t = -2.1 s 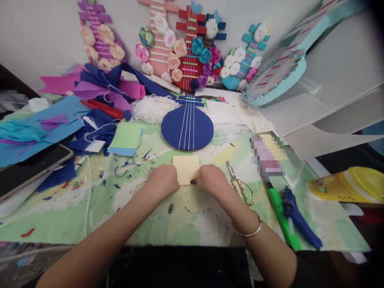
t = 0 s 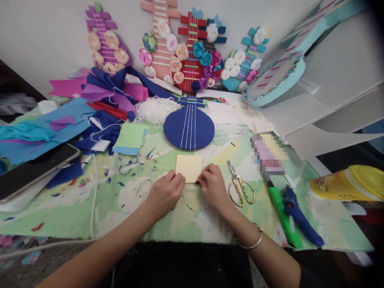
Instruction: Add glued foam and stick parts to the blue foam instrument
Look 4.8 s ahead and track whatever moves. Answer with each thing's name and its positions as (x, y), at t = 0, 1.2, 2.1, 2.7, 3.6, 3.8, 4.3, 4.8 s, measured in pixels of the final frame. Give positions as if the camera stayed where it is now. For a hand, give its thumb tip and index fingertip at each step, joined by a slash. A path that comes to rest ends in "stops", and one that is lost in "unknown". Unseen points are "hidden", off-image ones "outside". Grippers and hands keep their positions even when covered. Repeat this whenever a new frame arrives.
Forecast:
left hand: (179, 183)/(182, 183) (173, 181)/(180, 185) (179, 176)/(175, 165) (179, 175)/(177, 168) (179, 181)/(183, 183) (180, 181)/(184, 183) (178, 178)/(180, 183) (175, 175)/(181, 180)
right hand: (203, 180)/(199, 183) (203, 180)/(201, 183) (200, 176)/(202, 175) (198, 179)/(195, 184) (201, 179)/(195, 182) (201, 178)/(195, 182) (200, 176)/(196, 179) (200, 175)/(199, 171)

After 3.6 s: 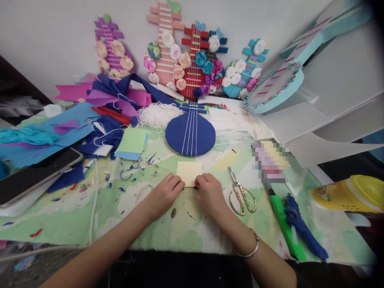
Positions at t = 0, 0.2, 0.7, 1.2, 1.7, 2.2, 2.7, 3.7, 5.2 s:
left hand: (180, 188)/(184, 190) (181, 187)/(185, 189) (179, 184)/(181, 189) (176, 182)/(182, 186) (178, 181)/(182, 184) (178, 180)/(180, 183) (178, 180)/(181, 182) (178, 182)/(180, 180) (185, 182)/(186, 187)
right hand: (202, 185)/(196, 188) (202, 185)/(196, 188) (201, 183)/(197, 186) (201, 181)/(200, 177) (200, 180)/(199, 174) (198, 182)/(198, 173) (198, 181)/(198, 172) (198, 181)/(199, 170) (202, 181)/(195, 184)

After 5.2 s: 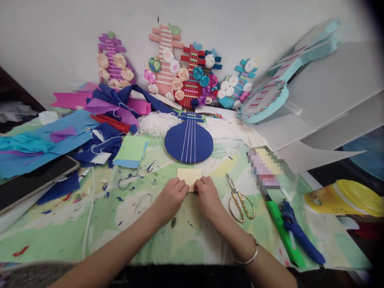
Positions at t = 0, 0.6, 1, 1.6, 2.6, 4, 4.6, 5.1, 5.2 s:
pale yellow paper square: (189, 178) (189, 178) (189, 178) (190, 178) (188, 178) (197, 177) (209, 173) (210, 170) (210, 169)
left hand: (185, 189)/(186, 195) (180, 187)/(186, 193) (184, 188)/(185, 194) (182, 188)/(185, 194) (180, 183)/(184, 189) (183, 181)/(181, 172) (200, 174)/(196, 176) (200, 170)/(195, 172) (200, 169)/(196, 170)
right hand: (201, 188)/(194, 191) (199, 189)/(193, 192) (197, 187)/(193, 189) (199, 188)/(195, 188) (197, 185)/(199, 178) (196, 188)/(206, 171) (203, 184)/(204, 172) (203, 181)/(201, 181) (203, 180)/(201, 179)

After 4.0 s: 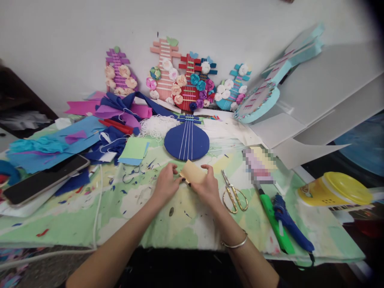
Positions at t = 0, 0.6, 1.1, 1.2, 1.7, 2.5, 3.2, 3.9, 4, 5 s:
pale yellow paper square: (193, 173) (203, 167) (204, 165) (203, 163) (205, 165) (209, 172) (208, 175) (207, 177) (206, 177) (208, 183)
blue hot glue gun: (286, 218) (286, 218) (286, 218) (286, 218) (286, 218) (286, 218) (286, 217) (238, 196) (232, 194) (227, 195)
left hand: (181, 177)/(178, 169) (194, 168)/(191, 170) (194, 164)/(190, 166) (194, 163)/(191, 165) (195, 167)/(195, 165) (199, 173)/(198, 171) (199, 175)/(197, 175) (201, 177)/(197, 176) (201, 177)/(198, 176) (203, 180)/(199, 180)
right hand: (192, 182)/(201, 167) (198, 177)/(198, 167) (197, 174)/(195, 175) (197, 173)/(195, 173) (197, 171)/(196, 170) (204, 182)/(201, 179) (295, 233)/(288, 218) (233, 203)/(226, 199) (226, 201)/(222, 196) unknown

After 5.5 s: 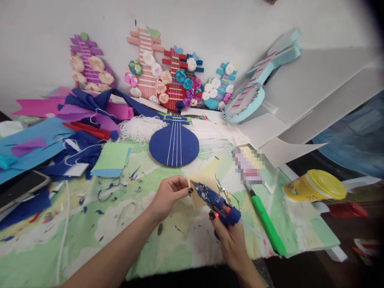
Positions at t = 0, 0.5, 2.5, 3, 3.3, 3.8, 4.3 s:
pale yellow paper square: (198, 193) (199, 192) (198, 180) (196, 177) (197, 178) (196, 179) (198, 181)
blue hot glue gun: (218, 205) (220, 206) (222, 219) (222, 224) (226, 226) (220, 226) (221, 230)
left hand: (194, 189)/(189, 189) (194, 190)/(189, 190) (186, 182)/(184, 181) stops
right hand: (212, 214)/(210, 203) (215, 214)/(210, 211) (216, 227)/(209, 220) (216, 240)/(216, 222) (219, 237)/(214, 232) (215, 241)/(217, 225) (217, 238)/(217, 244)

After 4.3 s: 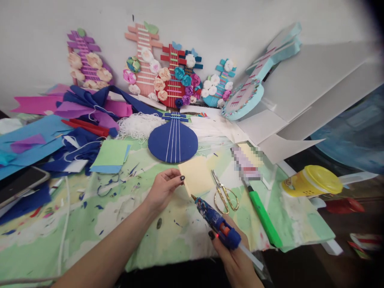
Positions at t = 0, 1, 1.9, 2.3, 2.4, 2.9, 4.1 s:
pale yellow paper square: (196, 177) (200, 185) (200, 204) (197, 210) (197, 211) (181, 212) (181, 212)
blue hot glue gun: (218, 223) (285, 215) stops
left hand: (185, 177)/(182, 176) (189, 183)/(188, 180) (194, 193)/(194, 192) (193, 197)/(195, 196) (192, 197)/(195, 198) (179, 195)/(186, 199) (172, 197)/(174, 205)
right hand: (214, 231)/(214, 236) (292, 223)/(290, 209) (200, 179)/(202, 185) (200, 187)/(199, 191) (199, 190)/(198, 194) (193, 196)/(189, 200) (196, 196)/(198, 204)

